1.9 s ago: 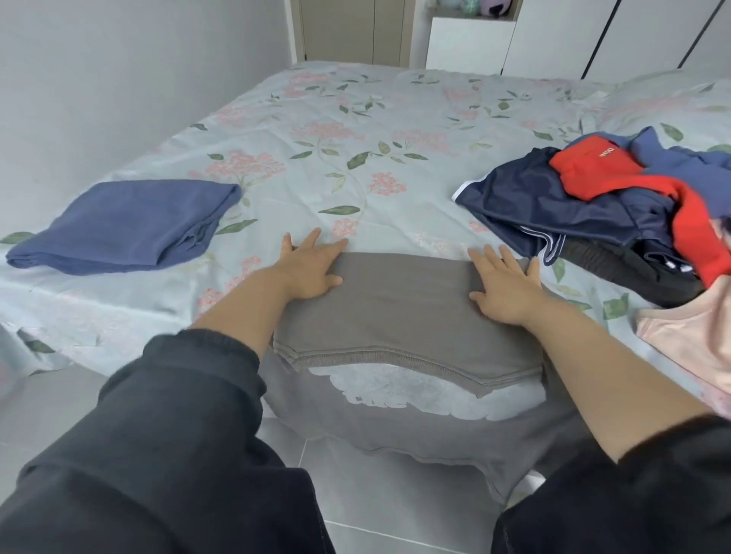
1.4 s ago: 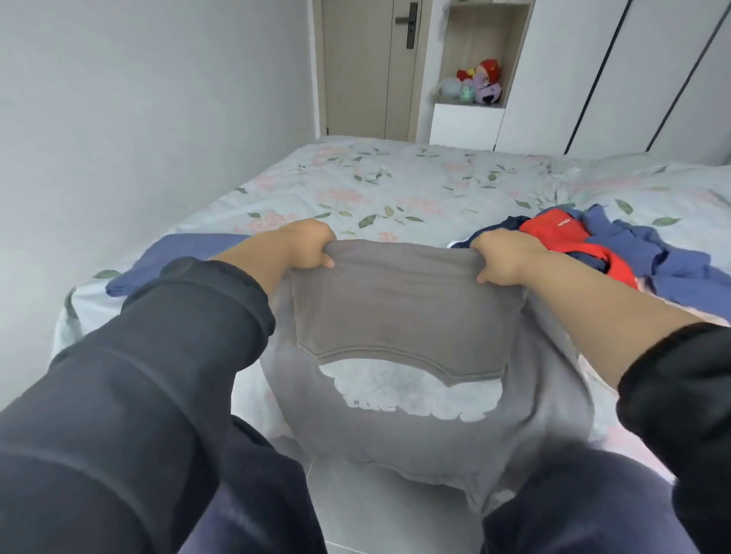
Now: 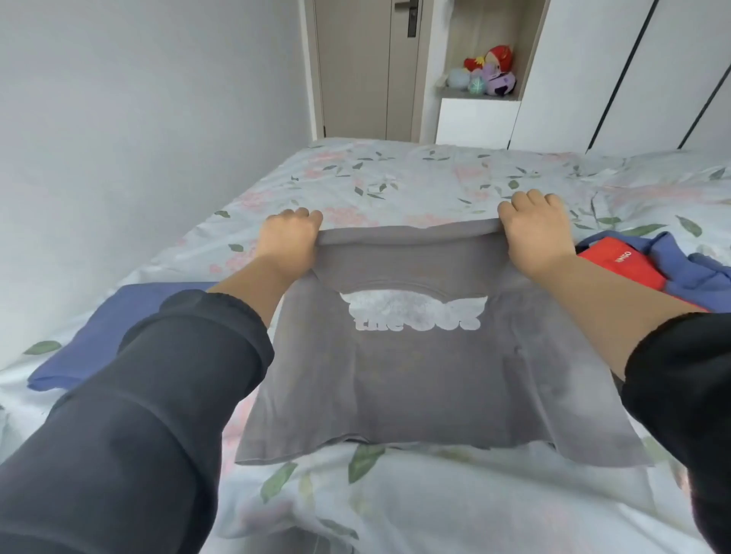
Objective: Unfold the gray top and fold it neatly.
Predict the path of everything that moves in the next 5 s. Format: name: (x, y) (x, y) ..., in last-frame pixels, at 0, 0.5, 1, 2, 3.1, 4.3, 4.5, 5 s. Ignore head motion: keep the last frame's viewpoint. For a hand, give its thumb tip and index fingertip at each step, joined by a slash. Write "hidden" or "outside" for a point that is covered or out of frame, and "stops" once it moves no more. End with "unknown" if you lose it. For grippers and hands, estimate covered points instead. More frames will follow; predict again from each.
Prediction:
gray top: (428, 348) (434, 379) (429, 384) (430, 377) (434, 377) (452, 392) (454, 392) (465, 394)
left hand: (295, 241)/(303, 233) (311, 421)/(311, 417) (328, 433)/(316, 433) (421, 392)/(410, 359) (394, 403)/(400, 373) (303, 399)/(303, 412) (291, 400)/(293, 404) (250, 339)/(258, 329)
right hand: (533, 230)/(519, 218) (554, 449)/(536, 428) (569, 428)/(561, 414) (572, 390)/(577, 397) (498, 390)/(501, 360) (351, 450)/(363, 388) (335, 438)/(346, 381) (359, 372)/(339, 352)

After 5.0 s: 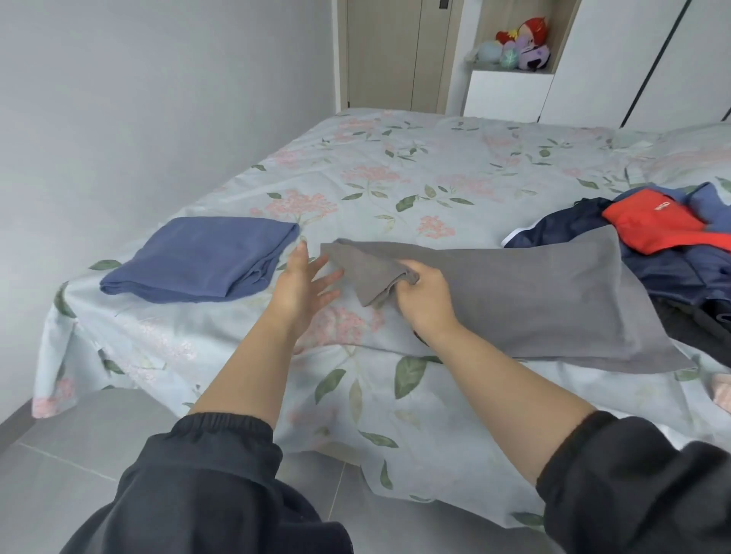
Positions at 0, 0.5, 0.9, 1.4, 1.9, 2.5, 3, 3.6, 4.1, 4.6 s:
gray top: (508, 302) (542, 293) (538, 292) (525, 293) (519, 297) (511, 276) (478, 363) (471, 343) (452, 314) (367, 253)
left hand: (307, 245)/(310, 245) (501, 304)/(474, 291) (514, 317)/(488, 299) (480, 327)/(463, 287) (461, 356)/(486, 312) (452, 186)/(454, 185) (444, 342)/(437, 307) (400, 412)/(433, 363) (379, 346)/(412, 323) (234, 120)/(248, 126)
right hand: (406, 283)/(387, 266) (611, 321)/(616, 323) (628, 331)/(664, 321) (546, 357)/(534, 308) (567, 357)/(527, 327) (602, 164)/(563, 127) (546, 345)/(553, 323) (504, 435)/(481, 374) (541, 348)/(512, 305) (446, 138)/(432, 125)

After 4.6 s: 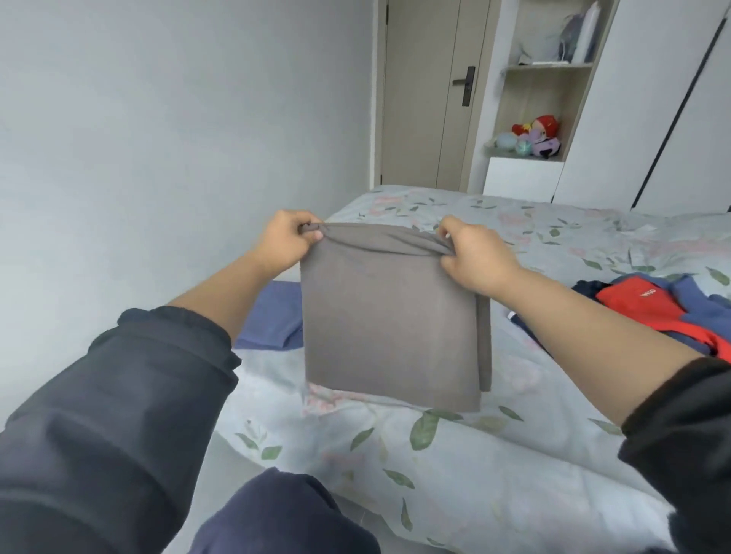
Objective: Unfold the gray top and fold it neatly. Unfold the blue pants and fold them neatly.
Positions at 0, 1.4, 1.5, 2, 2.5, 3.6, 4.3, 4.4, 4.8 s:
gray top: (394, 318) (268, 313) stops
blue pants: (702, 303) (702, 303) (702, 303) (702, 303) (702, 303) outside outside outside (458, 364)
left hand: (315, 234)/(323, 237) (313, 338)/(312, 315) (345, 337)/(344, 311) (535, 354)/(537, 321) (620, 438)/(618, 404) (598, 421)/(596, 390) (567, 419)/(574, 393) (535, 416)/(545, 392) (387, 353)/(397, 360)
right hand: (453, 252)/(444, 243) (337, 342)/(344, 318) (368, 343)/(375, 319) (582, 380)/(593, 353) outside (730, 336)/outside (725, 345)/(717, 349) (671, 326)/(662, 336) (488, 335)/(487, 333)

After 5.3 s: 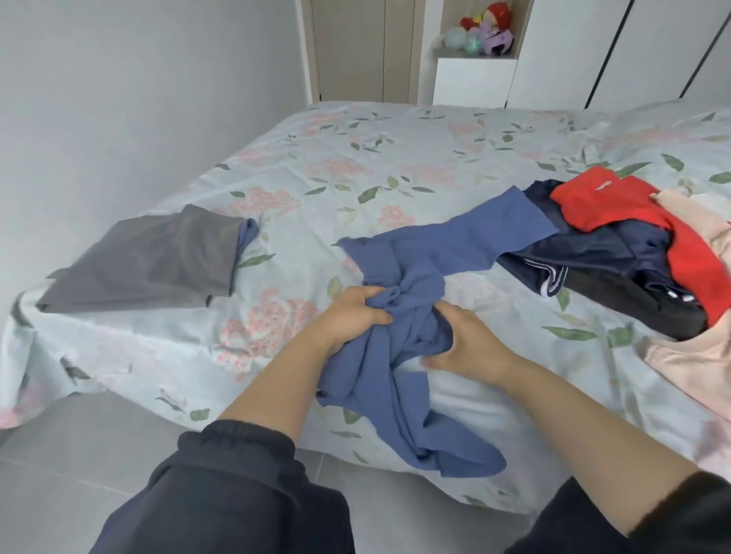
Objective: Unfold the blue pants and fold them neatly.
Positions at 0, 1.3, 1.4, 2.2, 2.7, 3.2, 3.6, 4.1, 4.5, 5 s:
blue pants: (400, 320) (410, 329) (407, 328) (401, 329) (405, 337) (407, 333) (410, 333) (408, 338) (413, 338) (419, 321)
left hand: (386, 317)/(397, 296) (416, 293)/(412, 277) (400, 298)/(393, 284) (342, 294)/(313, 273) (374, 338)/(386, 303) (363, 321)/(373, 295) (374, 300)/(384, 302) (372, 309)/(387, 318) (399, 328)/(406, 325) (377, 303)/(391, 297)
right hand: (421, 357)/(420, 306) (470, 274)/(462, 244) (449, 297)/(454, 262) (497, 313)/(483, 285) (478, 334)/(467, 341) (501, 300)/(497, 294) (527, 301)/(505, 295) (444, 344)/(445, 327) (445, 332)/(451, 342) (450, 291)/(456, 297)

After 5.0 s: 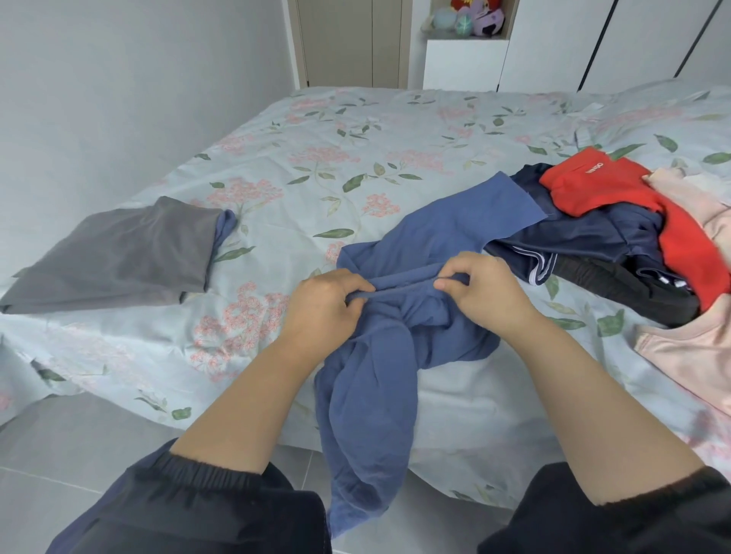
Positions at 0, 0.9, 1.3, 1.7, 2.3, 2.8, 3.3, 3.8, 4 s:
blue pants: (400, 314) (396, 311) (360, 196) outside hidden outside outside (478, 6) (466, 61)
left hand: (355, 296)/(370, 290) (322, 274)/(335, 266) outside unknown
right hand: (433, 282)/(438, 289) (490, 278)/(484, 261) outside unknown

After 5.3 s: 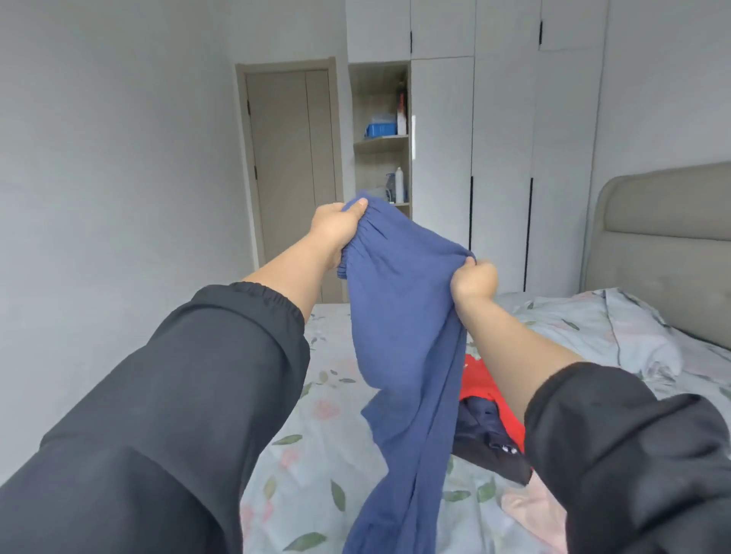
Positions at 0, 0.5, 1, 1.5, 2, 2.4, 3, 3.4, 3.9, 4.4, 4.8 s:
blue pants: (411, 366) (452, 240) (331, 522) (333, 507) (365, 519) (334, 514) (360, 503) (397, 509) (399, 510) (401, 508) (418, 501)
left hand: (368, 200)/(368, 214) (358, 174)/(372, 192) (208, 457)/(198, 466) (165, 474)/(157, 461) (349, 497)/(350, 475) (392, 493)/(399, 488) (418, 469)/(417, 447) (422, 455)/(417, 459) (427, 443)/(424, 448) (431, 461)/(435, 470) (452, 451)/(436, 415)
right hand: (470, 261)/(462, 271) (446, 116)/(449, 140) (297, 461)/(299, 427) (293, 507)/(302, 479) (422, 485)/(417, 478) (480, 494)/(476, 498) (534, 506)/(541, 510) (538, 477)/(546, 487) (505, 478)/(528, 502) (535, 508)/(537, 502) (549, 427)/(563, 407)

